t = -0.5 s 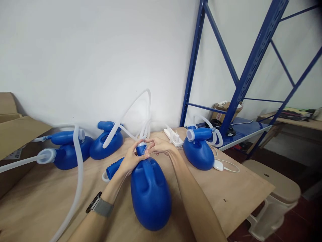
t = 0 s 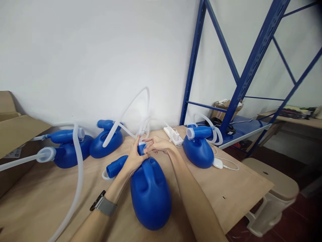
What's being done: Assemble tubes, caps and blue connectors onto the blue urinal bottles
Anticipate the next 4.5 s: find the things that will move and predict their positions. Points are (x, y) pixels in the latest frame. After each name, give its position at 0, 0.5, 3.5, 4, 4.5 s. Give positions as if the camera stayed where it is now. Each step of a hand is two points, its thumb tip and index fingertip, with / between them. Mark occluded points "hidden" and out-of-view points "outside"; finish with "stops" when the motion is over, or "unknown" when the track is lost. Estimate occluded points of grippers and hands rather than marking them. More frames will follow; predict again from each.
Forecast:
blue urinal bottle: (150, 192) (153, 188) (156, 188) (153, 186) (157, 169)
translucent white tube with cap: (148, 118) (148, 118) (157, 126) stops
right hand: (144, 152)/(140, 143) (140, 148)/(140, 142) (141, 160)/(139, 154) (132, 164)/(137, 151) (132, 163)/(136, 152)

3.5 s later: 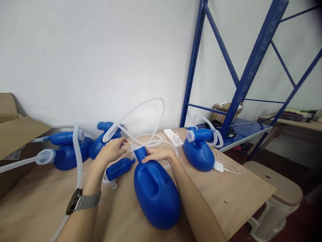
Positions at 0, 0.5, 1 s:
blue urinal bottle: (156, 192) (153, 190) (157, 172)
right hand: (141, 162)/(138, 156) (132, 167)/(137, 153) (132, 166)/(136, 154)

